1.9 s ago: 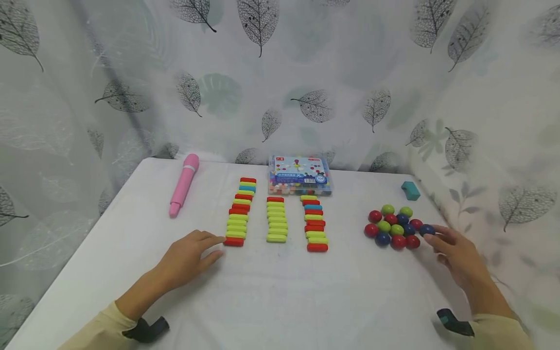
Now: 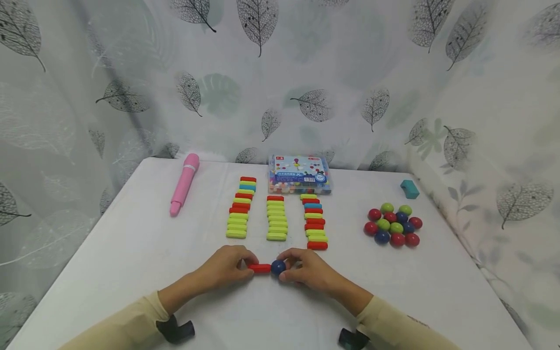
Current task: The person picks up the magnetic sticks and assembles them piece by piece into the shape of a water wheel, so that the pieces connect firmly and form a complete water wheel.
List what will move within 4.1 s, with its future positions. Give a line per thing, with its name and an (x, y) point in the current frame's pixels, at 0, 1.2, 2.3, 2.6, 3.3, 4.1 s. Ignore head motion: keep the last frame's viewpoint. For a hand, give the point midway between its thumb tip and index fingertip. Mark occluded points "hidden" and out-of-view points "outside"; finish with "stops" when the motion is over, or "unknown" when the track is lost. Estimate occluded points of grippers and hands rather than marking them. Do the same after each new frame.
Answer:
dark blue magnetic ball: (278, 267) (272, 268) (272, 270) (272, 271) (269, 273) (269, 274)
red magnetic stick: (318, 245) (318, 246) (291, 278) (289, 282) (284, 287) (282, 290)
yellow-green magnetic stick: (318, 238) (318, 238) (317, 240) (312, 244) (288, 269) (288, 273)
left hand: (258, 270) (254, 270) (256, 265) (258, 264) (258, 261) (259, 258)
right hand: (280, 269) (324, 252) (326, 241) (319, 249) (322, 235) (318, 242)

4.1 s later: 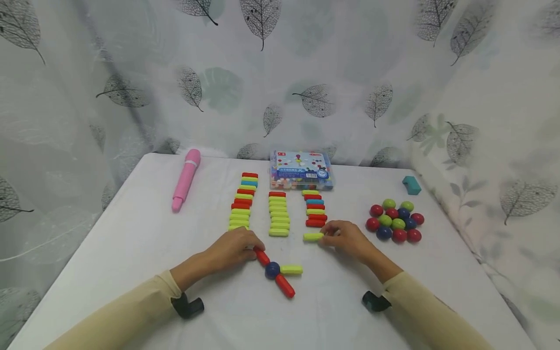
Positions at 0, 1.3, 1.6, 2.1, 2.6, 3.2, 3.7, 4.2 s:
red magnetic stick: (262, 257) (259, 272) (259, 278) (260, 283) (263, 291) (265, 294) (276, 290) (274, 290)
red magnetic stick: (285, 286) (295, 279) (295, 274) (294, 268) (288, 262) (285, 261) (280, 253) (279, 253)
yellow-green magnetic stick: (291, 269) (289, 263) (286, 260) (282, 259) (273, 258) (270, 259) (266, 257) (265, 258)
yellow-green magnetic stick: (313, 236) (274, 257) (271, 259) (267, 263) (264, 269) (261, 272) stops
yellow-green magnetic stick: (279, 232) (279, 232) (279, 232) (279, 232) (279, 232) (283, 234) (298, 266) (296, 270)
left hand: (262, 254) (257, 273) (257, 282) (263, 267) (263, 271) (262, 274) stops
right hand: (320, 238) (365, 224) (386, 226) (356, 226) (286, 236) (290, 238) (306, 269) (301, 265)

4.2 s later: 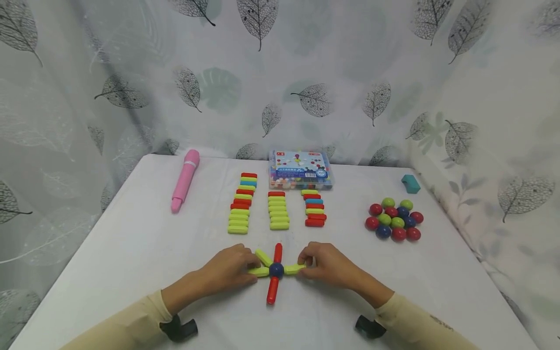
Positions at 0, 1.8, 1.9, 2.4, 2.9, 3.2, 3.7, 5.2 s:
yellow-green magnetic stick: (295, 269) (293, 257) stops
yellow-green magnetic stick: (279, 227) (293, 272) stops
red magnetic ball: (413, 233) (413, 233) (413, 233) (413, 234) (412, 234) (412, 234) hidden (306, 248)
dark blue magnetic ball: (383, 230) (383, 230) (383, 230) (383, 230) (383, 230) (383, 230) (383, 230) (376, 244)
right hand: (300, 264) (313, 263) (322, 257) (388, 233) (395, 227) (421, 228) (387, 233) (374, 244)

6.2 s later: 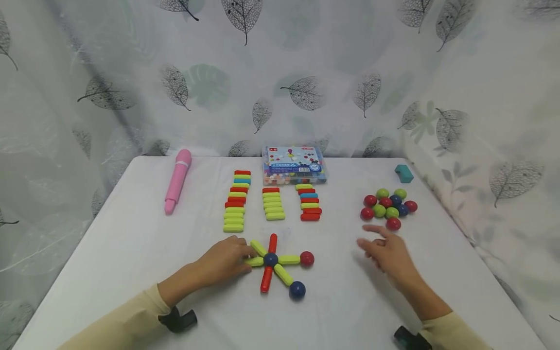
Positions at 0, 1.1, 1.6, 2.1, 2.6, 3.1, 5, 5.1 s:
red magnetic stick: (266, 279) (256, 271) (257, 271) (257, 272) (258, 269) (258, 269) (254, 266) (254, 265)
red magnetic stick: (273, 243) (282, 246) (282, 246) (281, 245) (281, 246) (281, 246) (288, 258) (288, 258)
yellow-green magnetic stick: (258, 248) (268, 241) (267, 241) (267, 242) (267, 242) (267, 242) (277, 245) (277, 244)
yellow-green magnetic stick: (255, 262) (258, 251) (259, 251) (256, 251) (256, 251) (256, 250) (262, 247) (262, 246)
yellow-green magnetic stick: (290, 260) (286, 268) (286, 268) (285, 269) (284, 270) (284, 271) (280, 279) (279, 279)
yellow-green magnetic stick: (283, 275) (273, 277) (272, 277) (272, 279) (271, 279) (271, 279) (264, 281) (263, 280)
red magnetic ball: (307, 259) (302, 279) (303, 278) (301, 280) (301, 282) (300, 282) (290, 298) (289, 298)
dark blue magnetic ball: (297, 290) (275, 299) (276, 299) (275, 300) (274, 301) (273, 301) (256, 302) (255, 301)
red magnetic ball: (393, 224) (394, 224) (395, 224) (387, 225) (315, 231) (294, 234) (305, 253) (305, 253)
left hand: (255, 267) (258, 253) (260, 270) (258, 276) (258, 273) (258, 273) (253, 271) (253, 271)
right hand: (362, 235) (398, 224) (399, 225) (387, 225) (318, 231) (297, 234) (310, 254) unknown

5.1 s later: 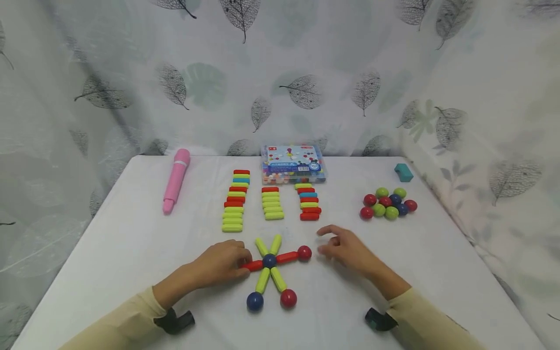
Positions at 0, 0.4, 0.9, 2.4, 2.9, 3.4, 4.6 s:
red magnetic stick: (253, 265) (253, 262) (253, 262) (259, 258) (269, 247) stops
red magnetic stick: (287, 258) (289, 259) (289, 259) (294, 269) (292, 276) stops
yellow-green magnetic stick: (277, 244) (279, 244) (280, 245) (290, 251) (298, 259) stops
yellow-green magnetic stick: (261, 246) (264, 245) (265, 245) (275, 246) (290, 247) stops
yellow-green magnetic stick: (263, 280) (262, 279) (262, 279) (260, 276) (261, 261) stops
red magnetic ball: (289, 298) (286, 301) (285, 301) (275, 306) (256, 293) stops
dark blue magnetic ball: (255, 301) (251, 299) (251, 298) (245, 288) (243, 261) stops
red magnetic ball: (304, 253) (306, 257) (307, 257) (311, 273) (305, 292) stops
red magnetic ball: (367, 213) (367, 213) (367, 214) (302, 241) (316, 258) stops
red magnetic ball: (410, 205) (410, 205) (410, 205) (410, 205) (410, 205) (410, 205) (397, 200)
left hand: (252, 271) (253, 268) (253, 267) (254, 291) (251, 265) stops

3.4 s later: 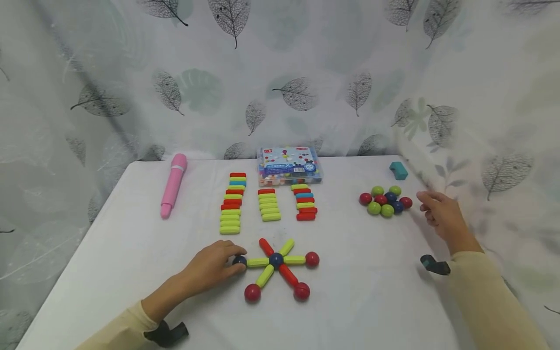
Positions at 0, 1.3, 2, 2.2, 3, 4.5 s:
red magnetic ball: (406, 202) (391, 197) (298, 234) (298, 235) (299, 236) (302, 240)
left hand: (247, 264) (248, 263) (249, 262) (257, 260) (289, 254) (257, 276)
right hand: (417, 194) (382, 203) (301, 236) (302, 236) (301, 236) (306, 241)

